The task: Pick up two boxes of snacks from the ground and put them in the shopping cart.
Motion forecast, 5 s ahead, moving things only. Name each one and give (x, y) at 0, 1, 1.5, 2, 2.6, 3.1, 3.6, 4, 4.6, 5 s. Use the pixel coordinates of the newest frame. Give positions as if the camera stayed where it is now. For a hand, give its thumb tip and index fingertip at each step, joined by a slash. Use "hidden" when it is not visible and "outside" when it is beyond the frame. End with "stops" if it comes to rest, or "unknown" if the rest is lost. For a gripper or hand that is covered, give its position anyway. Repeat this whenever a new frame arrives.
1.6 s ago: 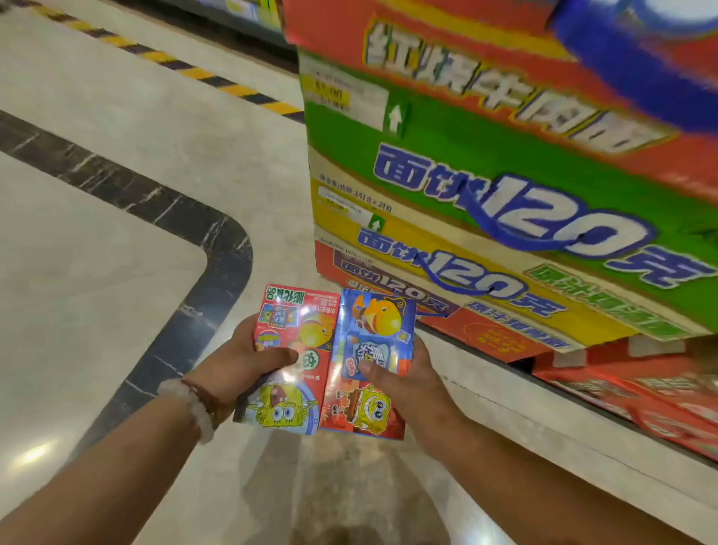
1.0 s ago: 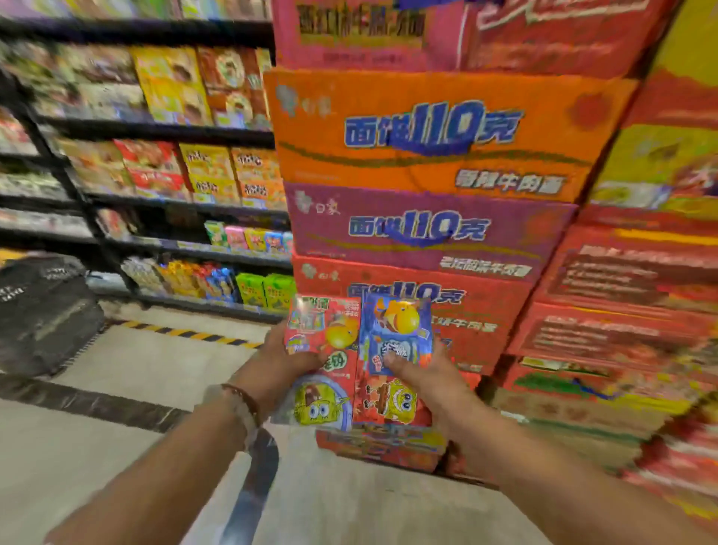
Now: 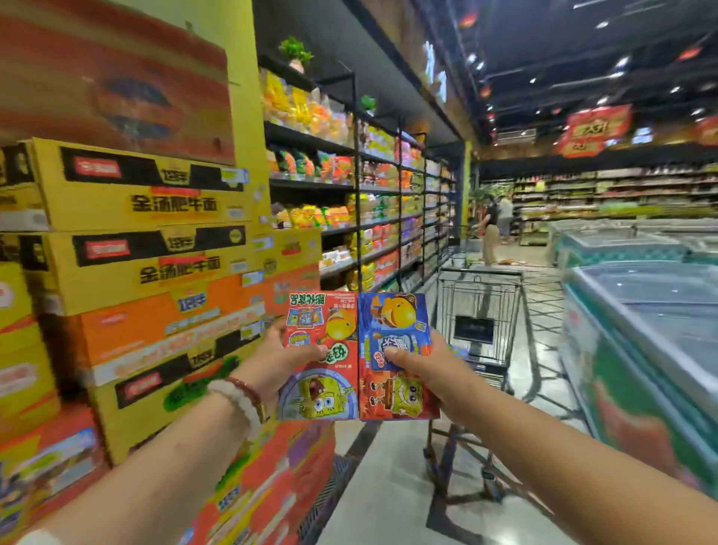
red SpongeBob snack box: (320, 356) (433, 278) (430, 268) (443, 299) (438, 356) (436, 367) (435, 362) (436, 329) hidden hidden
blue and red SpongeBob snack box: (398, 356) (458, 273) (448, 263) (459, 298) (456, 356) (453, 365) (451, 360) (449, 330) hidden hidden
left hand: (336, 346)/(315, 326) (439, 281)/(431, 277) (428, 269)/(426, 267) (444, 304)/(442, 307) (440, 358)/(435, 359) (436, 368)/(425, 364) (440, 366)/(431, 361) (449, 315)/(451, 313) (420, 250)/(417, 244) (374, 246)/(368, 235)
right hand: (389, 351)/(401, 331) (463, 284)/(471, 280) (452, 276)/(458, 273) (460, 313)/(464, 314) (451, 360)/(466, 371) (449, 368)/(461, 378) (452, 366)/(459, 370) (458, 324)/(462, 328) (428, 253)/(425, 247) (388, 243)/(379, 236)

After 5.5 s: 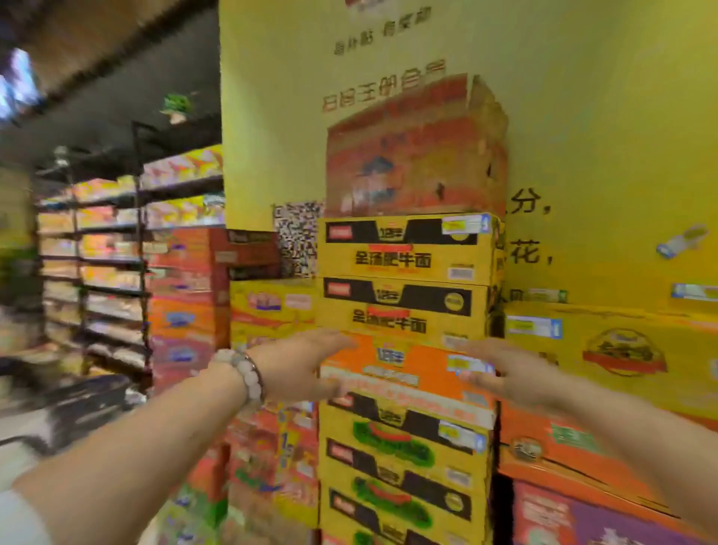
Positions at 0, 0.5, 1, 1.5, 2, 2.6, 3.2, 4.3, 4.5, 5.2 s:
left hand: (354, 378)/(369, 330) outside outside outside outside outside outside outside outside outside
right hand: (454, 370)/(445, 337) (106, 353)/(103, 330) outside outside outside outside outside outside outside outside

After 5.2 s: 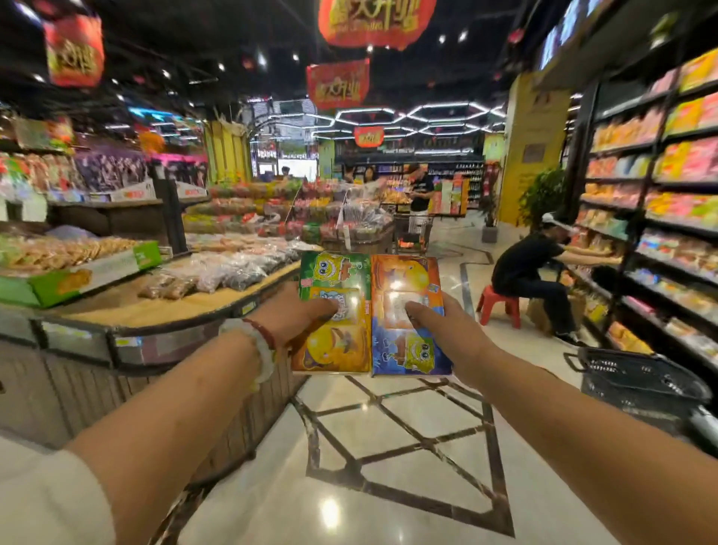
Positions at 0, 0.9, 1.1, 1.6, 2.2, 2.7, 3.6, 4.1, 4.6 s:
green and yellow SpongeBob snack box: (333, 312) outside hidden hidden hidden hidden hidden hidden hidden

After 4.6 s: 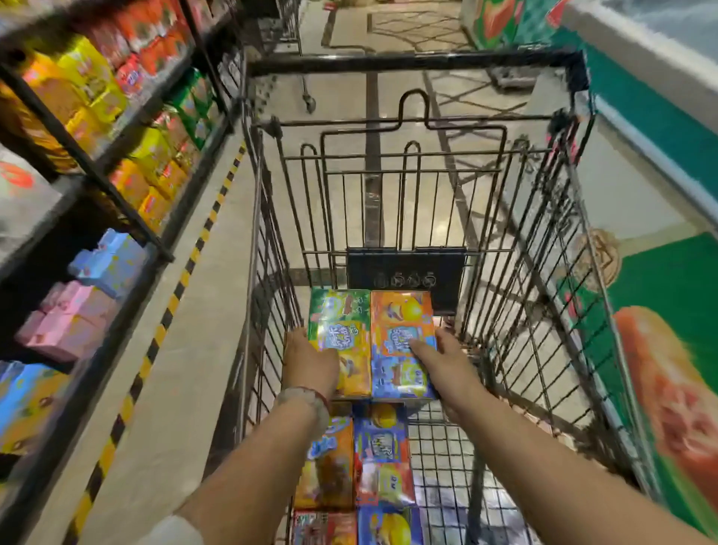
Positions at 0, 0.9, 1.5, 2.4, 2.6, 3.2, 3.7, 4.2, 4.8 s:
green and yellow SpongeBob snack box: (339, 343) (322, 344) (277, 360) hidden hidden hidden hidden hidden hidden
orange and blue SpongeBob snack box: (403, 344) (370, 348) (346, 362) hidden hidden hidden hidden hidden hidden
left hand: (325, 348)/(315, 332) (336, 352)/(322, 330) (298, 213)/(300, 169) unknown
right hand: (407, 342)/(413, 333) (373, 346)/(393, 334) (341, 229)/(346, 189) unknown

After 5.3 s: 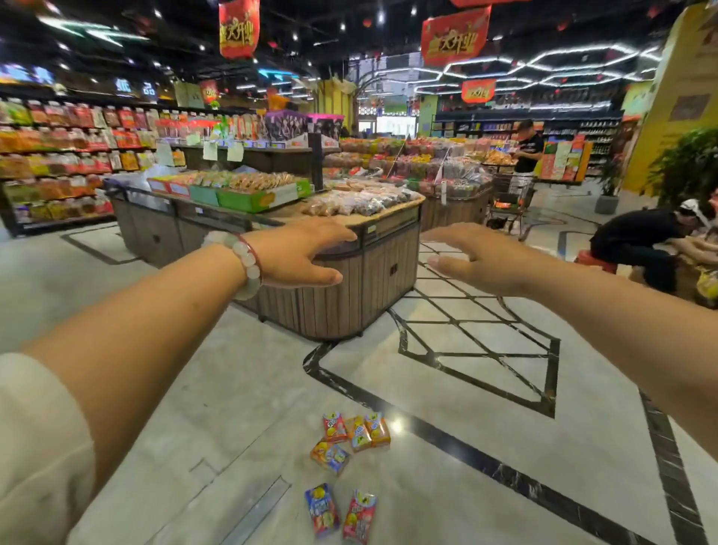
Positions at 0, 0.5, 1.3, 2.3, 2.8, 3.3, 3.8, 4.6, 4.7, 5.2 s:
blue and red SpongeBob snack box: (322, 508) (322, 508) (322, 508) (326, 487) (330, 438) (370, 268) (435, 176) hidden hidden hidden
red SpongeBob snack box: (359, 516) (359, 516) (359, 516) (346, 492) (349, 438) (397, 270) (468, 178) hidden hidden hidden
left hand: (344, 276)/(358, 233) (317, 322)/(326, 298) (330, 427)/(331, 414) (327, 499)/(317, 492) (332, 434)/(325, 436) (374, 268)/(372, 266) (436, 165)/(444, 162) unknown
right hand: (422, 256)/(413, 232) (355, 313)/(350, 299) (344, 423)/(343, 415) (349, 493)/(356, 491) (353, 438)/(357, 434) (398, 275)/(401, 276) (473, 174)/(481, 173) unknown

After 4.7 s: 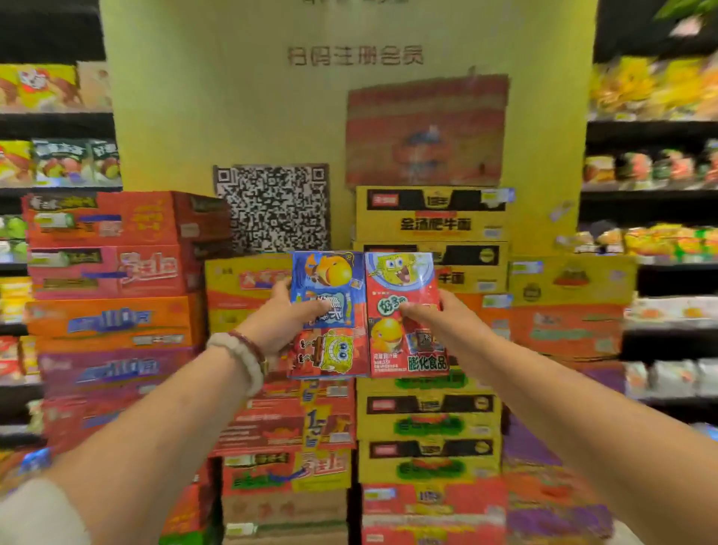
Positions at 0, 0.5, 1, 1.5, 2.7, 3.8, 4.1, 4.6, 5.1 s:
blue and red SpongeBob snack box: (329, 314) (573, 293) outside outside outside outside outside hidden hidden
red SpongeBob snack box: (405, 314) (658, 306) outside outside outside outside outside hidden hidden
left hand: (336, 295)/(304, 280) (595, 276)/(558, 263) outside outside outside outside outside outside (698, 293)/(692, 275)
right hand: (394, 299)/(403, 292) (657, 288)/(673, 283) outside outside outside outside outside outside outside

